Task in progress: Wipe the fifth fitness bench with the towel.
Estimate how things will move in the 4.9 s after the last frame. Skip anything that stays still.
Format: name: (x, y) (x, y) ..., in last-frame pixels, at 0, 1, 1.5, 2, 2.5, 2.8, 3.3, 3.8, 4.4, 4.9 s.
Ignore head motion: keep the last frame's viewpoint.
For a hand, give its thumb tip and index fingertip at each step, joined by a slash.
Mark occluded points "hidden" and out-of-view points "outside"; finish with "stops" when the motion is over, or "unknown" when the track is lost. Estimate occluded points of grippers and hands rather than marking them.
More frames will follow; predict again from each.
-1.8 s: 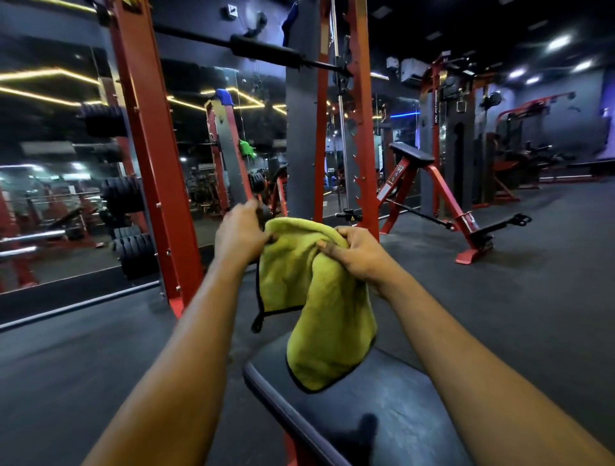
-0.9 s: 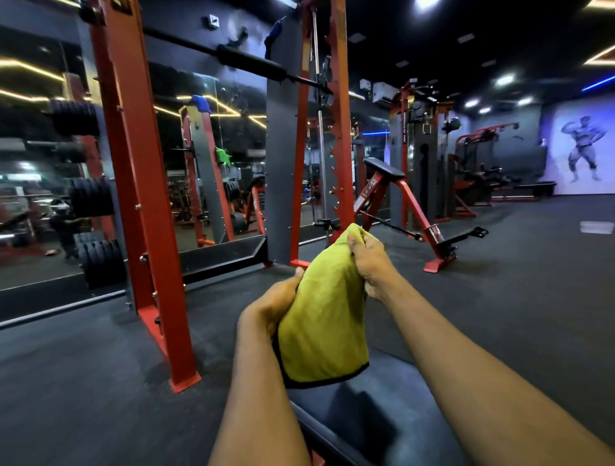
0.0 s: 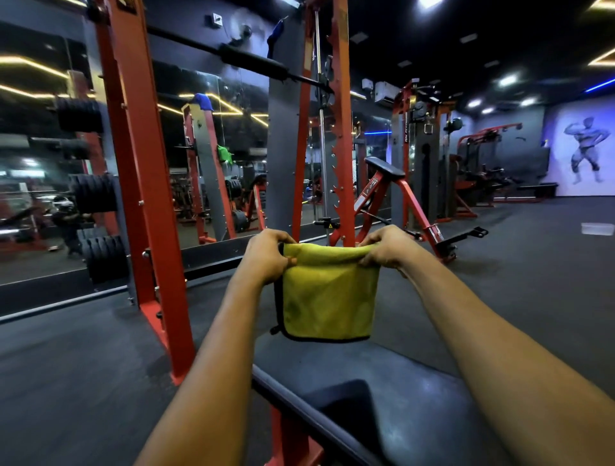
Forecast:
yellow-green towel with black trim: (327, 291) (387, 412) (363, 369) (346, 349) (337, 346) (324, 338) (331, 343) (316, 365) (301, 380) (324, 359)
left hand: (296, 259)/(297, 243) (274, 346)/(267, 348) (252, 336)/(239, 343) (250, 338)/(242, 342) (247, 339)/(242, 339) (245, 339)/(242, 340) (244, 340)/(244, 341) (228, 332)/(245, 342) (211, 340)/(231, 342) (230, 348)/(234, 347)
right hand: (357, 264)/(354, 254) (333, 400)/(342, 364) (317, 363)/(327, 338) (310, 338)/(318, 321) (307, 334)/(310, 320) (299, 325)/(302, 314) (303, 336)/(306, 325) (281, 359)/(281, 340) (270, 374)/(265, 352) (296, 345)/(299, 332)

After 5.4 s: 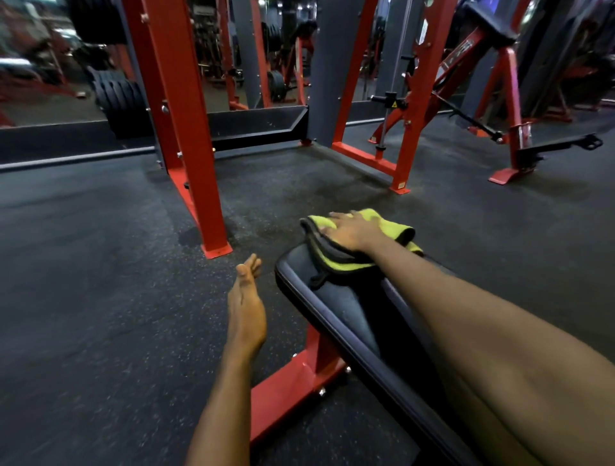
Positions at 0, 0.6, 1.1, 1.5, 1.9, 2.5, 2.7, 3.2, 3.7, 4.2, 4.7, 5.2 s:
yellow-green towel with black trim: (354, 242) (323, 269) (416, 271) (414, 284) (422, 322) (457, 318) (474, 306) (429, 274) (392, 249) (386, 249) (358, 236) (350, 237)
left hand: (239, 266)/(255, 253) (222, 270)/(239, 257) (287, 237)/(290, 244) (283, 241)/(288, 244) (281, 241)/(290, 244) (290, 236)/(288, 241) (293, 235)/(294, 248) (290, 237)/(297, 252) (289, 240)/(298, 253) (287, 239)/(297, 252) stops
right hand: (319, 228)/(326, 219) (281, 260)/(283, 242) (386, 245)/(388, 230) (371, 266)/(366, 244) (375, 303)/(371, 267) (408, 289)/(417, 258) (462, 265)/(466, 278) (409, 243)/(424, 254) (371, 220)/(387, 229) (367, 219)/(381, 223) (343, 220)/(344, 225) (335, 221)/(340, 227)

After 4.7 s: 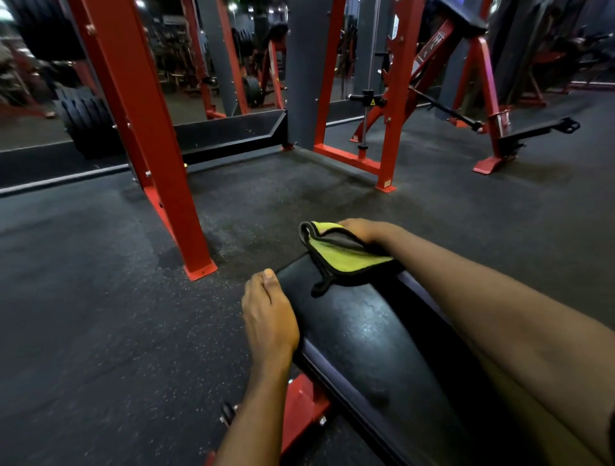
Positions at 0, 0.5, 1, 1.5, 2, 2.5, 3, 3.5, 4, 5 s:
yellow-green towel with black trim: (346, 252) (337, 253) (334, 254) (289, 285) (291, 308) (327, 361) (388, 414) (398, 426) outside outside
left hand: (263, 272)/(278, 281) (262, 273)/(275, 277) (260, 274)/(261, 270) (171, 304)/(192, 296) (148, 305)/(181, 300) (164, 343)/(193, 327) (237, 281)/(261, 289) (279, 297)/(279, 290) (314, 337)/(309, 302) (398, 397)/(394, 350)
right hand: (328, 237)/(330, 240) (319, 237)/(325, 242) (296, 240)/(311, 237) (245, 279)/(262, 274) (245, 332)/(239, 303) (290, 387)/(264, 345) (329, 440)/(306, 387) (334, 441)/(309, 383) outside/(347, 405) outside

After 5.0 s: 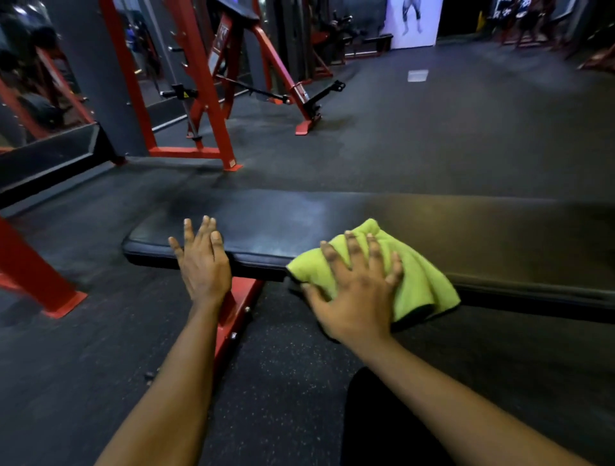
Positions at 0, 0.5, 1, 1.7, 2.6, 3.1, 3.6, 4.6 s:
yellow-green towel with black trim: (373, 277) (481, 294) outside (608, 302) outside outside outside outside
left hand: (212, 234)/(210, 222) (338, 236)/(335, 232) (458, 228)/(442, 231) (488, 212)/(465, 235) (584, 198)/(563, 197) (595, 204)/(565, 201) (601, 205)/(559, 200) (596, 204)/(554, 204)
right hand: (310, 289)/(326, 251) (429, 270)/(447, 256) (611, 276)/outside (552, 263)/(557, 250) outside outside outside outside

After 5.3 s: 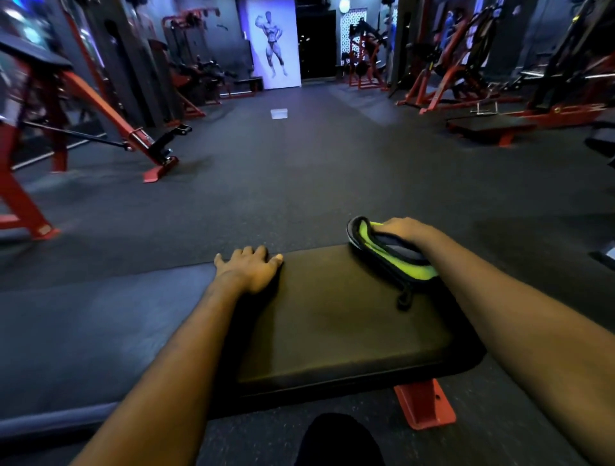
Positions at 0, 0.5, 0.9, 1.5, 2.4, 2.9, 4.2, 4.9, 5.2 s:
yellow-green towel with black trim: (396, 258) (338, 261) (270, 269) (205, 281) (107, 293) (111, 290) (5, 312) outside outside
left hand: (279, 255)/(264, 251) (218, 269)/(208, 266) (107, 319)/(105, 319) (26, 343)/(39, 346) outside outside outside outside outside
right hand: (358, 227)/(378, 235) (298, 240)/(303, 238) (221, 253)/(237, 253) (153, 274)/(179, 263) (19, 300)/(87, 271) (19, 294)/(91, 270) outside outside outside

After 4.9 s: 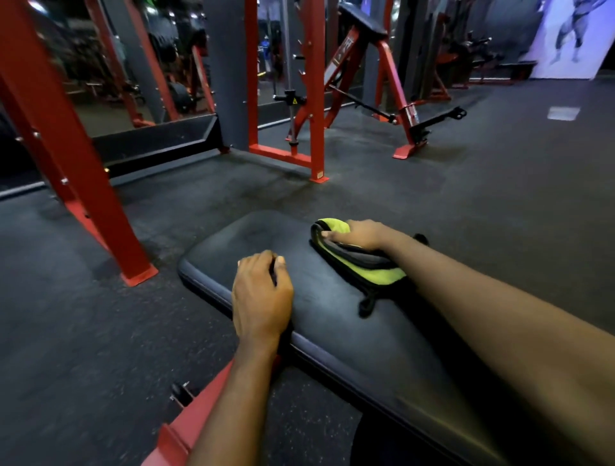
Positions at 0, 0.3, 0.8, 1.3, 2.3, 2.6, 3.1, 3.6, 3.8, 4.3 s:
yellow-green towel with black trim: (360, 258) (349, 255) (324, 245) (280, 232) (348, 259) (353, 345) (317, 277) (369, 307) (436, 326) outside
left hand: (276, 260)/(277, 274) (269, 260)/(276, 269) (215, 248)/(221, 245) (201, 253)/(206, 244) (218, 278)/(209, 267) (230, 290)/(225, 282) (213, 286)/(219, 252) (285, 286)/(301, 279) (302, 313)/(314, 294) outside/(539, 415)
right hand: (321, 233)/(348, 229) (314, 234)/(337, 225) (290, 223)/(313, 219) (242, 221)/(247, 205) (297, 260)/(299, 235) (306, 389)/(269, 342) (299, 239)/(295, 235) (339, 299)/(324, 268) (408, 314)/(392, 280) outside

